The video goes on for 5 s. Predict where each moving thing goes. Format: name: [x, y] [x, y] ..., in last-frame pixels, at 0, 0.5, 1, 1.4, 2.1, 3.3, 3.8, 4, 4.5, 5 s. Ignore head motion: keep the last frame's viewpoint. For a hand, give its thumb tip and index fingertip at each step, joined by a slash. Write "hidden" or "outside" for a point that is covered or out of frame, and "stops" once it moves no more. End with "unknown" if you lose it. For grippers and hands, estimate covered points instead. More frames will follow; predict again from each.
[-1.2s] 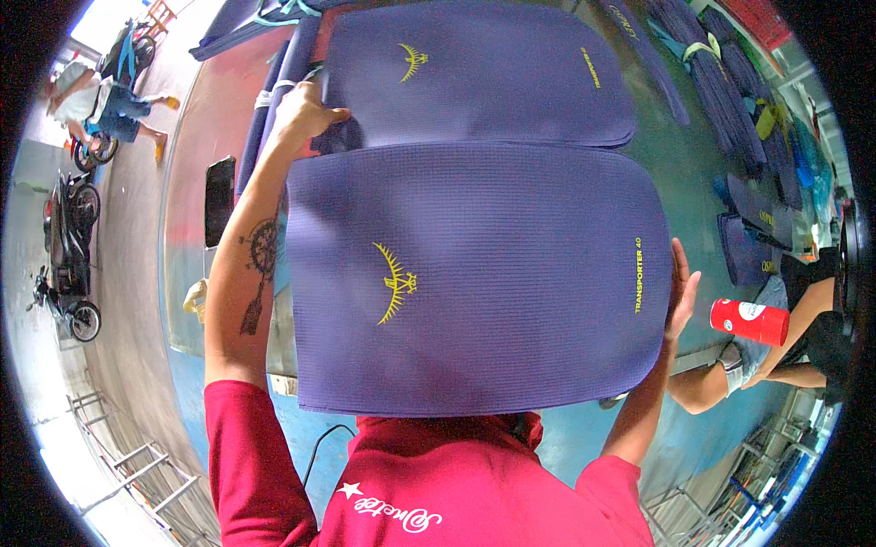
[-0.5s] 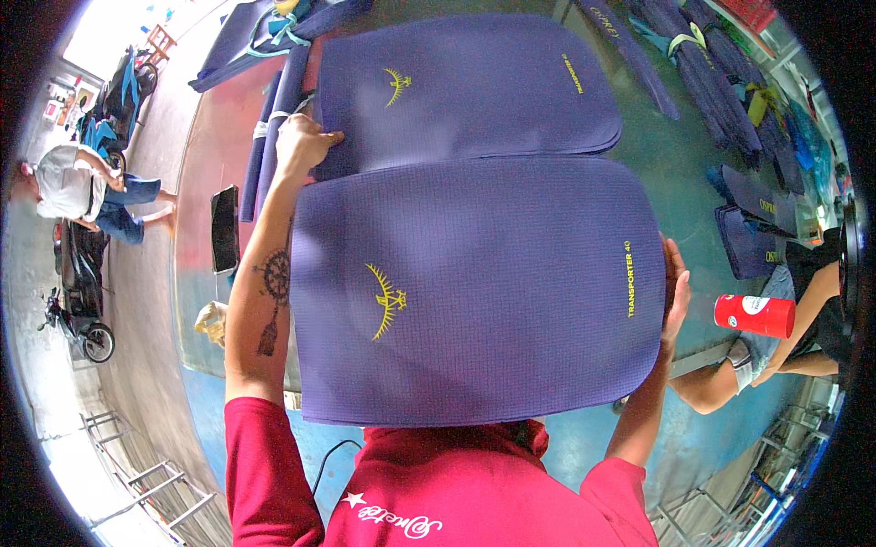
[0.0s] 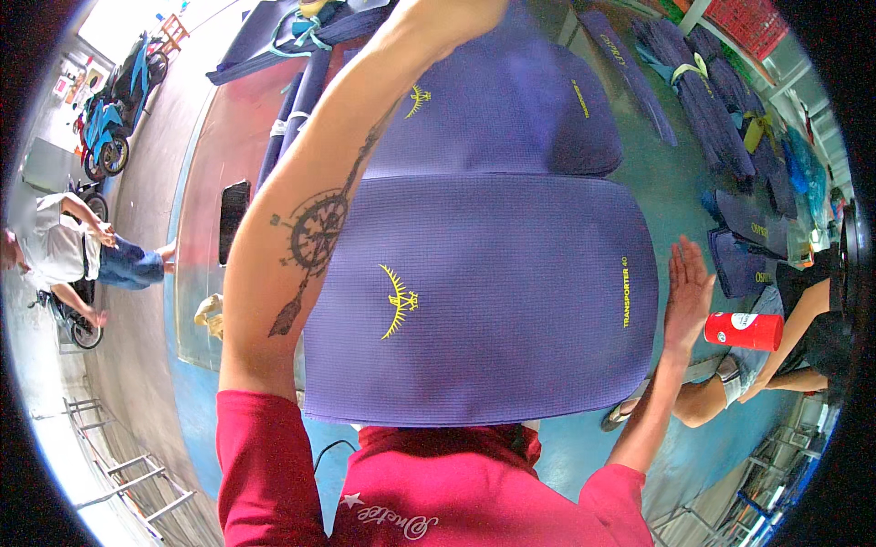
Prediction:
purple fabric panel with yellow logo: [527, 85] [456, 220] [478, 300] [481, 296] stops
purple fabric panel with yellow logo: [431, 130] [431, 130] [431, 130] [431, 130] [431, 130] [431, 130] [488, 107] [491, 105] [433, 247] [465, 263]
left hand: [485, 0]/outside [236, 237]/[216, 177] [308, 343]/[306, 310] [303, 301]/[303, 300] [305, 299]/[300, 291] [352, 143]/[326, 122] [355, 114]/[346, 100] [423, 47]/[405, 39] [234, 190]/[188, 101] [297, 300]/[307, 283]
right hand: [716, 274]/[692, 244] [735, 239]/[695, 222] [664, 311]/[665, 307] [660, 307]/[659, 309] [656, 312]/[657, 315] [677, 287]/[675, 261] [687, 288]/[686, 259] [721, 276]/[712, 245] [751, 238]/[684, 202] [644, 242]/[650, 249]

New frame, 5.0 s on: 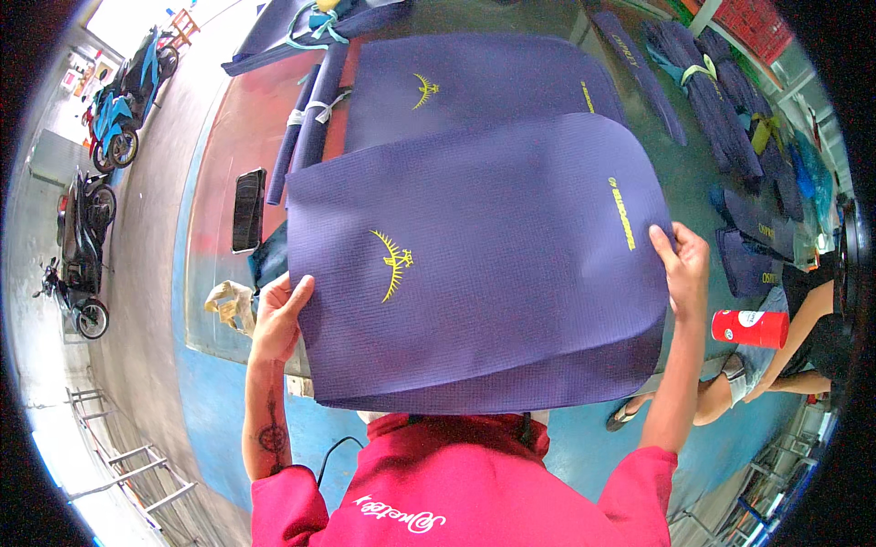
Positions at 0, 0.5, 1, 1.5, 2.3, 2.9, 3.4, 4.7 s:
purple fabric panel with yellow logo: [482, 249] [490, 286] [492, 286] [492, 285] [496, 284] [496, 284] [496, 284] hidden
purple fabric panel with yellow logo: [486, 85] [486, 85] [486, 85] [486, 85] [486, 85] [501, 98] [620, 36] [495, 286]
left hand: [310, 286]/[321, 269] [320, 285]/[316, 297] [318, 279]/[314, 279] [320, 280]/[315, 278] [314, 188]/[315, 168] [362, 103]/[344, 98] outside [321, 287]/[316, 289]
right hand: [653, 235]/[659, 242] [666, 293]/[666, 299] [667, 299]/[666, 306] [668, 298]/[666, 305] [704, 279]/[681, 250] [687, 278]/[681, 249] [735, 224]/[692, 200] [668, 287]/[666, 294]

